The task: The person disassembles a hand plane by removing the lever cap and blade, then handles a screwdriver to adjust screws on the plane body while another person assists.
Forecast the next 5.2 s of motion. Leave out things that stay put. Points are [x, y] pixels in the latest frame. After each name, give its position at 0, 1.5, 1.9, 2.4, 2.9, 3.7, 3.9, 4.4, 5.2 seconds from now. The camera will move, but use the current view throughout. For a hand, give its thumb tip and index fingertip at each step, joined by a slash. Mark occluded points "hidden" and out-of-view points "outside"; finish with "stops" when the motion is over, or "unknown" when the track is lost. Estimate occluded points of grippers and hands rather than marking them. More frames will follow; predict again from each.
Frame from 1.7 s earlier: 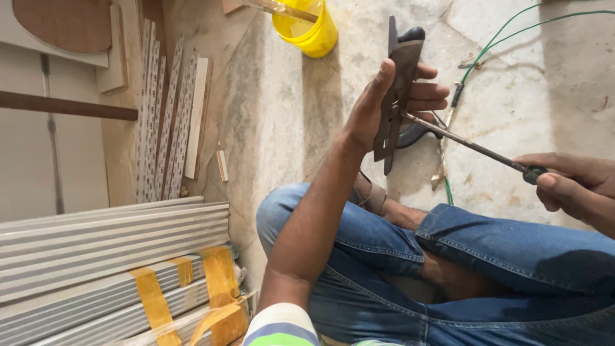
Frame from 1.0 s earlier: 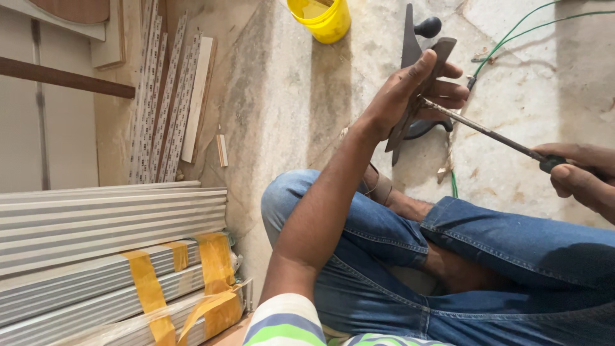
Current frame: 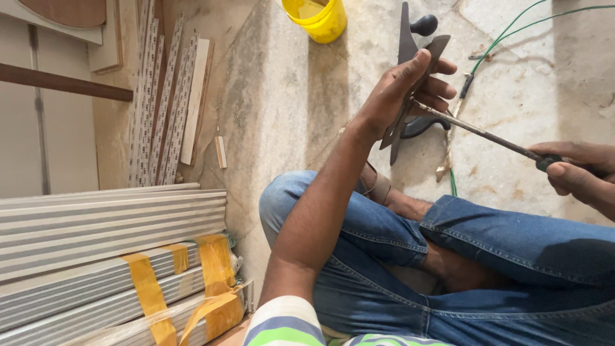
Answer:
slotted steel plane blade with chip breaker: [414, 92] [423, 67] [419, 67] [411, 66] [423, 71] [421, 72] [417, 73] [416, 66] [416, 87]
long screwdriver with dark green handle: [509, 145] [549, 102] [567, 75] [551, 90] [562, 84] [571, 82] [571, 86] [556, 94] [522, 122]
left hand: [419, 58]/[450, 70] [453, 41]/[463, 37] [433, 27]/[445, 34] [427, 29]/[444, 37] [450, 38]/[452, 43] [426, 18]/[451, 45] [420, 19]/[449, 46] [434, 36]/[443, 59] [445, 67]/[441, 83]
right hand: [546, 171]/[534, 157] [604, 127]/[572, 101] outside outside/[611, 83] outside outside outside outside/[614, 90] [561, 137]/[540, 121]

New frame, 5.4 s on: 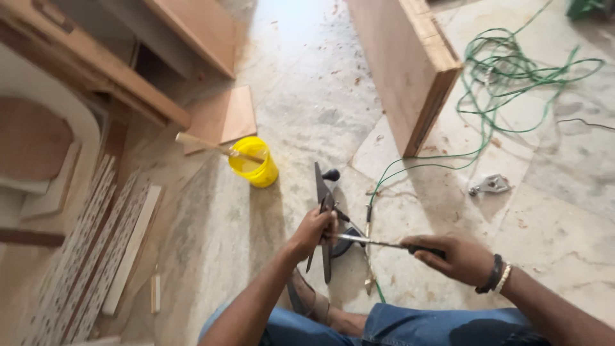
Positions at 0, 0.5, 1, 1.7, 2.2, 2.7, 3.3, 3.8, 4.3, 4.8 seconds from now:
slotted steel plane blade with chip breaker: [320, 229] [304, 225] [313, 221] [305, 221] [313, 221] [309, 219] [309, 220] [315, 225] [312, 219] [306, 215]
long screwdriver with dark green handle: [389, 245] [472, 127] [544, 46] [427, 167] [385, 225] [387, 220] [614, 129] [444, 185] [378, 222] [377, 222]
left hand: [335, 213]/[333, 221] [306, 199]/[313, 208] [312, 194]/[317, 207] [293, 189]/[310, 198] [297, 188]/[321, 196] [288, 190]/[316, 190] [314, 197]/[312, 199] [300, 191]/[320, 198] [289, 191]/[317, 190] [285, 186]/[316, 184]
right hand: [416, 255]/[402, 238] [499, 190]/[481, 158] [562, 99]/[539, 69] [443, 179]/[420, 155] [415, 223]/[407, 227] [412, 232]/[404, 229] [613, 168]/[558, 145] [456, 195]/[438, 199] [395, 240]/[384, 238] [401, 245]/[390, 227]

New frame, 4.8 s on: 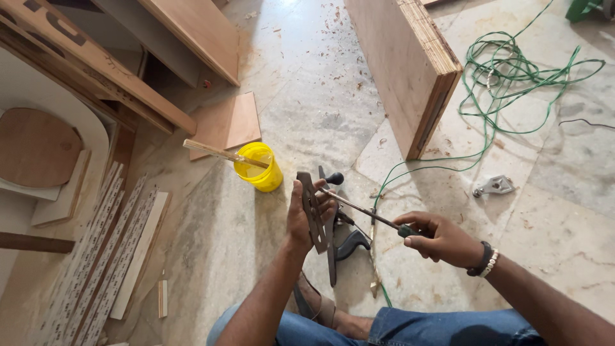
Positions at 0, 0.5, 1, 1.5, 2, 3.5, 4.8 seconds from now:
slotted steel plane blade with chip breaker: [313, 212] [316, 215] [318, 217] [318, 217] [314, 214] [317, 219] [310, 230]
long screwdriver with dark green handle: [382, 220] [388, 225] [391, 225] [386, 226] [389, 226] [402, 233] [384, 268]
left hand: [293, 184]/[323, 183] [302, 184]/[332, 187] [307, 184]/[331, 191] [307, 185]/[327, 191] [301, 184]/[323, 188] [310, 190]/[336, 191] [305, 204]/[334, 217]
right hand: [405, 243]/[395, 226] [412, 238]/[408, 232] [411, 233]/[407, 230] [407, 234]/[407, 234] [409, 234]/[409, 236] [424, 244]/[421, 233] [415, 278]/[401, 272]

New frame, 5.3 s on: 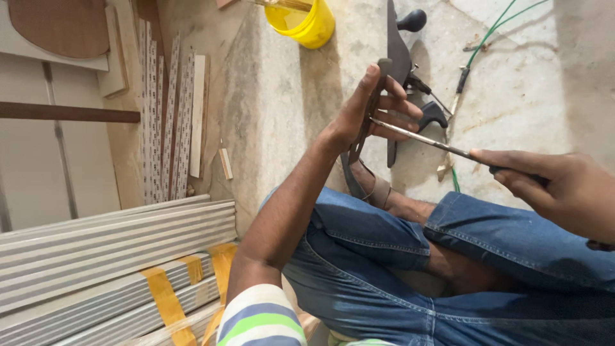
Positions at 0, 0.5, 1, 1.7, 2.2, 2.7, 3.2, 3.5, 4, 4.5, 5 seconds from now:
slotted steel plane blade with chip breaker: [370, 111] [368, 97] [369, 92] [424, 124] [435, 135] [433, 136] [431, 125] [430, 126] [434, 128] [442, 123] [460, 108]
long screwdriver with dark green handle: [466, 155] [480, 130] [529, 100] [506, 111] stops
left hand: [369, 67]/[401, 94] [355, 53]/[397, 68] [343, 47]/[389, 55] [404, 84]/[452, 82] [419, 103]/[472, 97] [418, 103]/[459, 88] [409, 101]/[461, 80] [407, 100]/[460, 79] [416, 91]/[455, 76] [442, 88]/[450, 85] [436, 91]/[451, 75]
right hand: [501, 182]/[481, 156] [517, 157]/[493, 128] [552, 123]/[560, 109] [452, 142]/[449, 122] [445, 154]/[446, 136] [436, 172]/[442, 126] [431, 181]/[440, 126] [430, 182]/[440, 127] [438, 175]/[438, 122] [455, 160]/[443, 116] [482, 139]/[467, 104]

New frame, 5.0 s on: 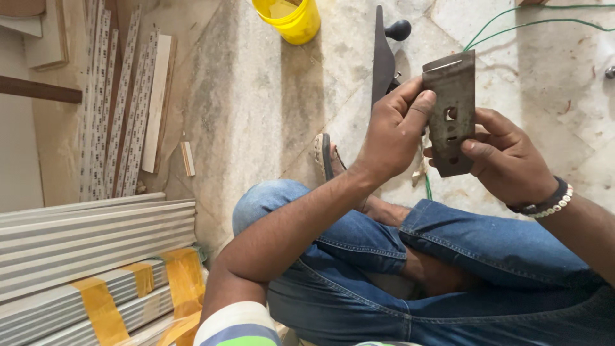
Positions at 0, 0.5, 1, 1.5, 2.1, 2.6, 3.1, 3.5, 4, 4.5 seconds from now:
slotted steel plane blade with chip breaker: [451, 114] [457, 117] [464, 125] [460, 111] [463, 114] [466, 119] [465, 115] [468, 113] [457, 114] [442, 125]
left hand: [431, 95]/[444, 81] [430, 96]/[468, 84] [447, 121]/[469, 81] [449, 120]/[453, 73] [454, 132]/[457, 80] [460, 138]/[461, 89] [457, 137]/[461, 89] [461, 135]/[464, 85] [448, 109]/[447, 85] [443, 104]/[432, 95]
right hand: [469, 146]/[455, 111] [478, 144]/[453, 118] [483, 140]/[457, 128] [458, 156]/[472, 106] [462, 156]/[474, 109] [469, 153]/[474, 110] [469, 154]/[474, 112] [471, 155]/[477, 111] [456, 156]/[463, 111] [453, 142]/[457, 129]

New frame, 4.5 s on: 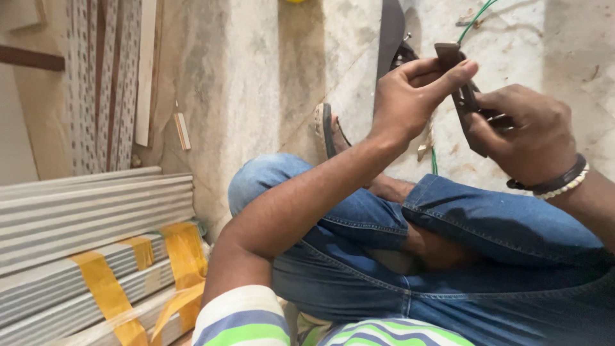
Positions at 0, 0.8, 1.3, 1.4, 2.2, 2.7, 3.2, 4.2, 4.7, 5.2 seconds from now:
slotted steel plane blade with chip breaker: [463, 98] [485, 91] [485, 90] [486, 90] [473, 136] [499, 105] [503, 95] [492, 106] [486, 106] [484, 116]
left hand: [467, 74]/[454, 65] [466, 69]/[470, 60] [467, 69]/[470, 61] [466, 69]/[470, 61] [463, 124]/[491, 101] [468, 132]/[500, 61] [473, 116]/[484, 95] [468, 127]/[479, 104] [463, 109]/[478, 104] [456, 126]/[477, 99]
right hand: [474, 117]/[479, 102] [502, 113]/[498, 100] [501, 113]/[497, 101] [502, 113]/[497, 102] [498, 150]/[487, 138] [519, 123]/[510, 114] [527, 116]/[522, 102] [518, 126]/[512, 115] [501, 142]/[496, 129] [499, 160]/[497, 142]

